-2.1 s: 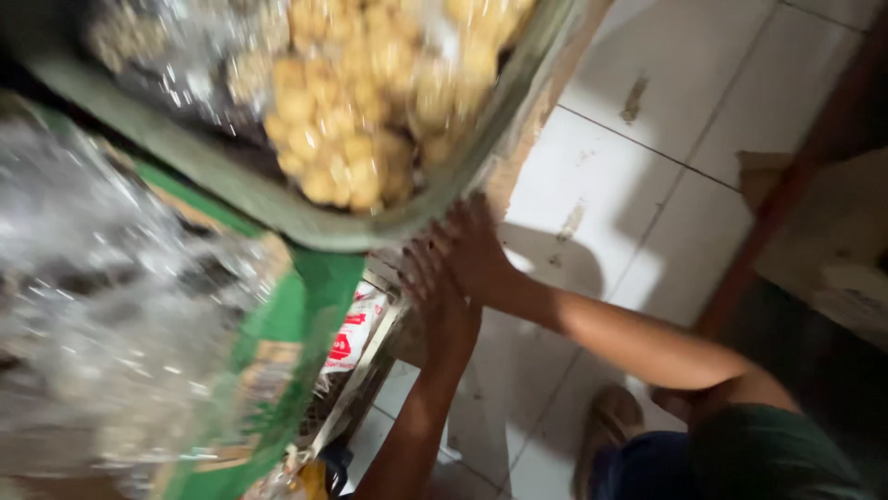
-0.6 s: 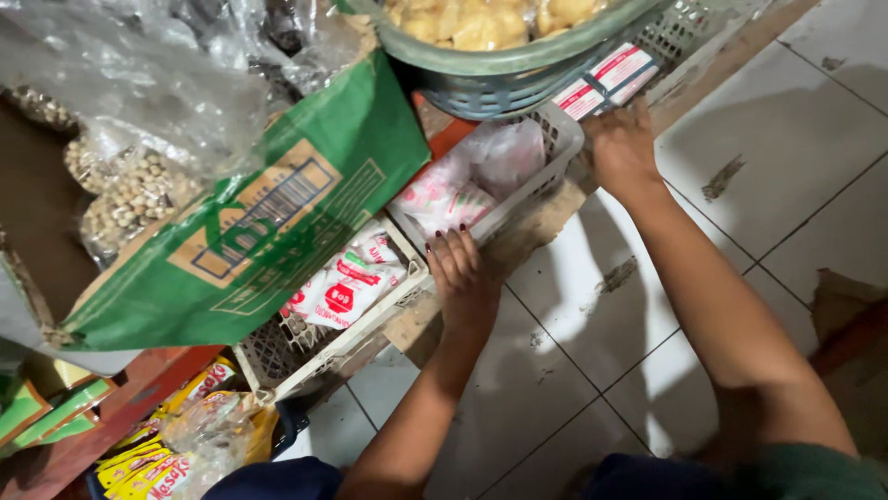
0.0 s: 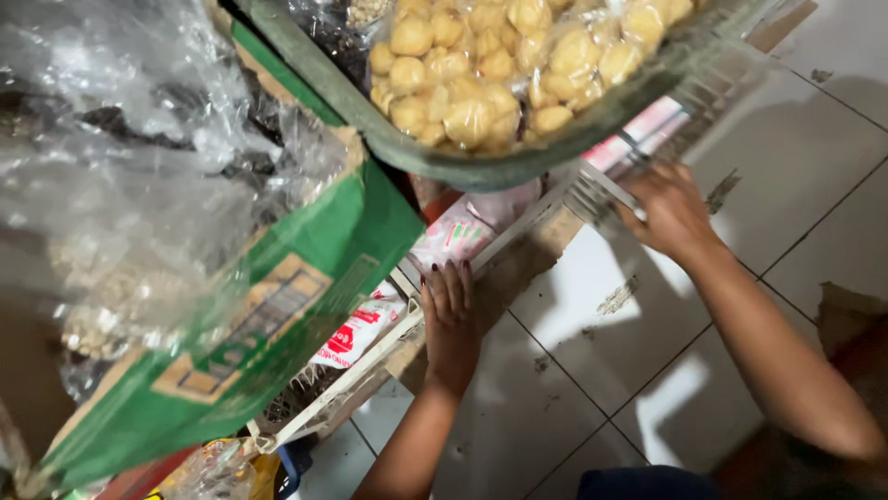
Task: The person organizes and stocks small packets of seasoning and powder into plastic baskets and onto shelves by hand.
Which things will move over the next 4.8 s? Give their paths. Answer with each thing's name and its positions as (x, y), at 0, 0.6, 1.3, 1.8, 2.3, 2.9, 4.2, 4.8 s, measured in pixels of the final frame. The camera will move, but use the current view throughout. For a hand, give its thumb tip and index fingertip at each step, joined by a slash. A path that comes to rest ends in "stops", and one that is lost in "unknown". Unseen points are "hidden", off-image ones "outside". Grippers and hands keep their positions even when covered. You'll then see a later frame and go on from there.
beige perforated plastic basket: (666, 118) (700, 147) (677, 175) (701, 246) (657, 319) (631, 351) stops
stack of Sasa seasoning packets: hidden (683, 207) (683, 207) (683, 207) (683, 207) (683, 207) (564, 364) (569, 374)
left hand: (467, 309)/(458, 264) (636, 285)/(649, 238) (642, 287)/(640, 284) (643, 365)/(642, 361) (560, 399)/(559, 393) (526, 392)/(521, 390) (555, 409)/(544, 397) (554, 411)/(545, 397)
right hand: (619, 208)/(625, 189) (661, 288)/(675, 278) (761, 172)/(813, 142) (836, 281)/(844, 292) (727, 388)/(725, 404) (678, 434)/(691, 438) (561, 356)/(579, 315) (551, 362)/(553, 311)

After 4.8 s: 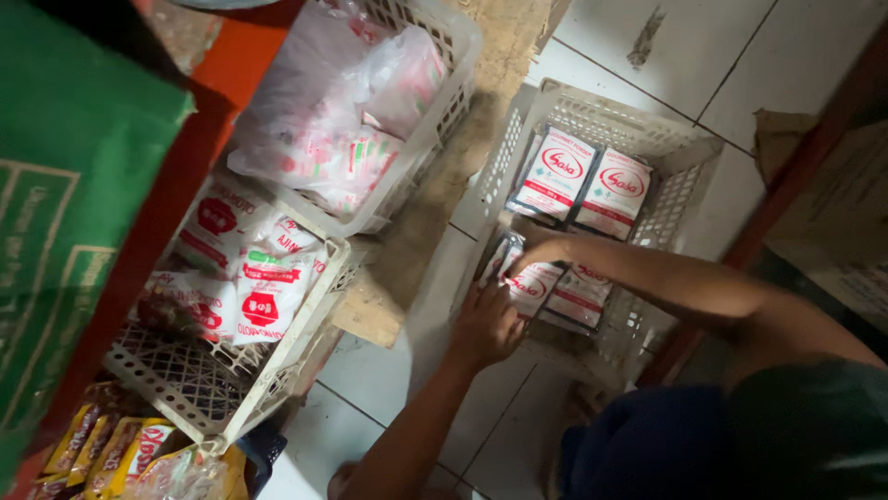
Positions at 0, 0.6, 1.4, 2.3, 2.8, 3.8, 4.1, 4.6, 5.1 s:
stack of Sasa seasoning packets: (524, 278) (637, 201) (634, 185) (594, 191) stops
stack of Sasa seasoning packets: (555, 174) (555, 174) (555, 174) (543, 164) (566, 267) (589, 275) (581, 277) (570, 294) (570, 294)
left hand: (523, 323)/(511, 311) (519, 321)/(517, 294) (519, 320)/(518, 294) (515, 316)/(512, 292) (511, 312)/(506, 279) (520, 310)/(507, 302) (513, 303)/(503, 283) (477, 292)/(472, 251) (471, 310)/(463, 271)
right hand: (514, 275)/(507, 223) (628, 191)/(616, 174) (583, 237)/(569, 191) (552, 173)/(548, 145) (569, 260)/(569, 233) (574, 261)/(575, 245) (566, 246)/(567, 233) (519, 354)/(489, 310) (526, 342)/(492, 326)

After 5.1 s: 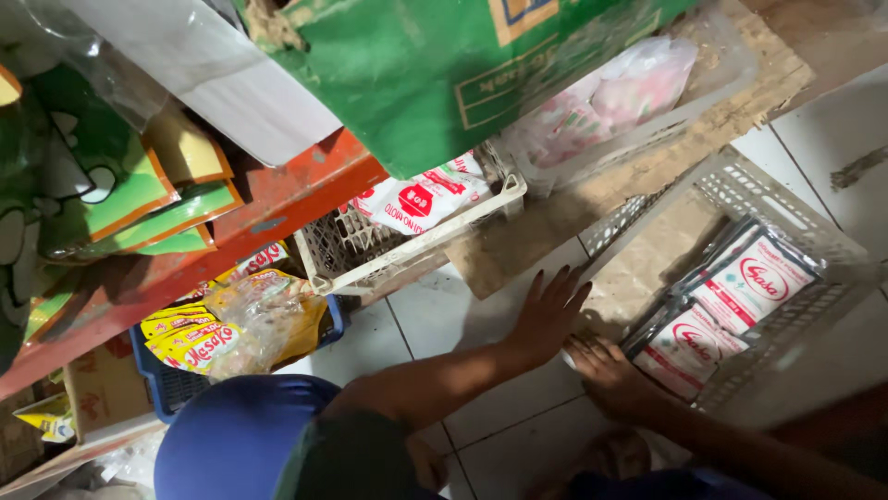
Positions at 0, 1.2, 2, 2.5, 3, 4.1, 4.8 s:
cream plastic basket with broken mesh: (407, 222) (398, 221) (412, 246) (426, 237) stops
white and red Ajinomoto packet: (419, 199) (419, 199) (419, 199) (474, 244) (725, 315) (719, 323) (705, 305)
left hand: (568, 319)/(587, 284) (381, 275)/(389, 263) (464, 299)/(435, 277) (485, 261)/(460, 209) (698, 314)/(688, 292) (680, 314)/(674, 296) (688, 294)/(683, 273)
right hand: (589, 377)/(571, 345) (482, 220)/(475, 215) (461, 257)/(477, 232) (485, 252)/(478, 220) (745, 309)/(727, 292) (733, 317)/(720, 303) (694, 298)/(686, 285)

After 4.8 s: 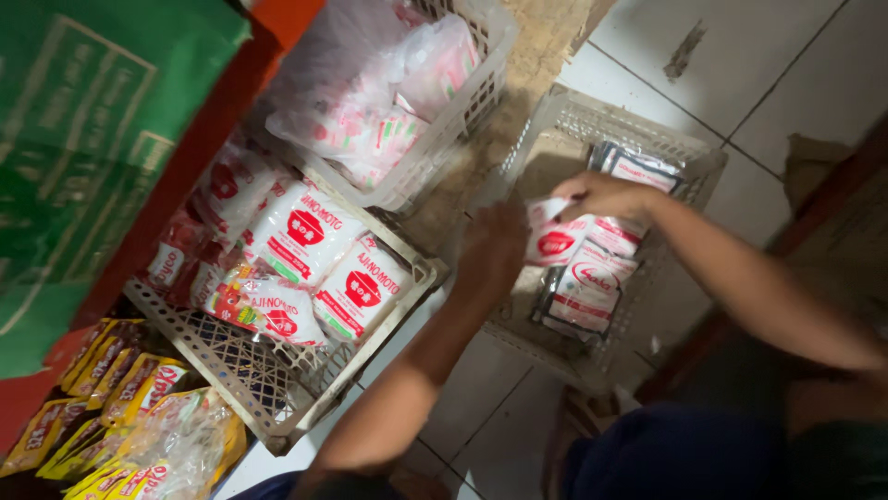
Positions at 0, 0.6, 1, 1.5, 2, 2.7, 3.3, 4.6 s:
white and red Ajinomoto packet: (558, 233) (535, 201) (534, 177) (493, 174) (493, 174) hidden hidden hidden
white and red Ajinomoto packet: (282, 312) (282, 312) (282, 312) (286, 292) (270, 311) (556, 201) (543, 164) (475, 159)
left hand: (532, 234)/(520, 216) (383, 324)/(386, 299) (374, 335)/(378, 300) (263, 302)/(283, 270) (253, 325)/(263, 319) (431, 363)/(437, 322) (443, 356)/(453, 333) (349, 315)/(308, 273)
right hand: (561, 225)/(551, 215) (550, 175)/(550, 164) (535, 214)/(524, 173) (514, 216)/(520, 193) (386, 300)/(364, 278) (538, 182)/(534, 168) (533, 193)/(531, 157) (442, 214)/(440, 190)

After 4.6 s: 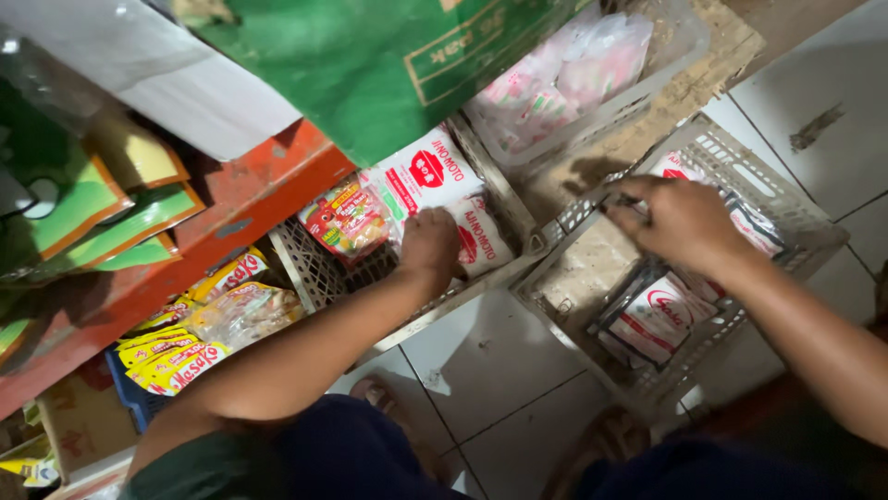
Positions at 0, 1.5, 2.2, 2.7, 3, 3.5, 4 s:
white and red Ajinomoto packet: (465, 240) (690, 217) (672, 195) (674, 195) (674, 195) (674, 195) hidden
white and red Ajinomoto packet: (420, 175) (420, 175) (420, 175) (431, 176) (433, 189) (563, 210) (710, 203)
left hand: (461, 274)/(439, 222) (564, 297)/(570, 272) (541, 277)/(551, 259) (411, 203)/(412, 159) (406, 198)/(402, 186) (564, 297)/(560, 255) (567, 301)/(581, 269)
right hand: (615, 215)/(615, 194) (700, 205)/(701, 189) (651, 215)/(662, 175) (551, 227)/(527, 206) (541, 237)/(521, 214) (599, 231)/(575, 226) (728, 197)/(722, 200)

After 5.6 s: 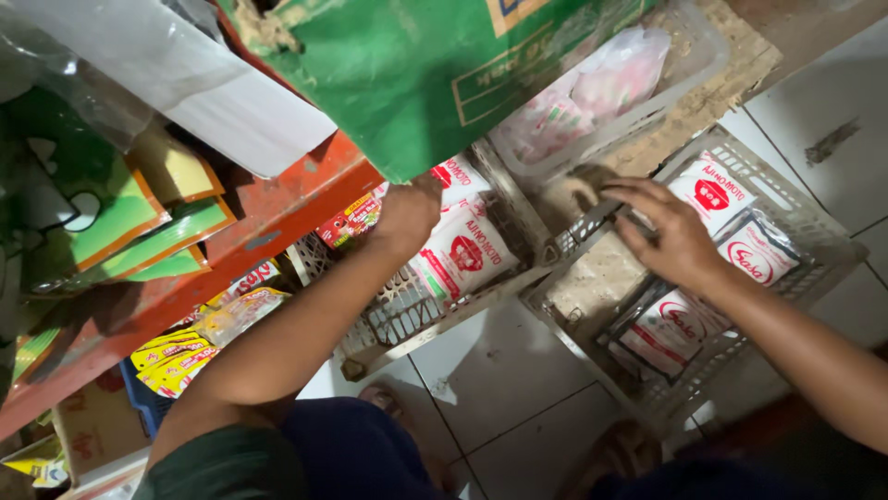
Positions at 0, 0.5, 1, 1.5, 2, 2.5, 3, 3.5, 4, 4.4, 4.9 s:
white and red Ajinomoto packet: (444, 181) (588, 227) (742, 209) (702, 211) (705, 195) (705, 195) (705, 195) (705, 195) (705, 195) (705, 195) hidden
white and red Ajinomoto packet: hidden hidden (461, 119) (461, 119) (491, 157) (521, 194) (550, 231) (635, 260) (625, 309) (708, 250) (706, 212)
left hand: (425, 202)/(425, 188) (555, 297)/(547, 268) (592, 323)/(616, 288) (578, 323)/(599, 299) (475, 210)/(479, 176) (402, 117)/(392, 106) (526, 282)/(517, 262) (609, 303)/(595, 230) (605, 323)/(610, 306) (596, 311)/(606, 267) (583, 325)/(606, 302)
right hand: (618, 221)/(606, 190) (578, 283)/(559, 255) (756, 213)/(742, 206) (684, 234)/(713, 192) (667, 199)/(676, 160) (552, 249)/(534, 214) (592, 277)/(574, 213) (674, 246)/(659, 226) (646, 276)/(629, 251) (712, 249)/(693, 217) (685, 203)/(711, 164)

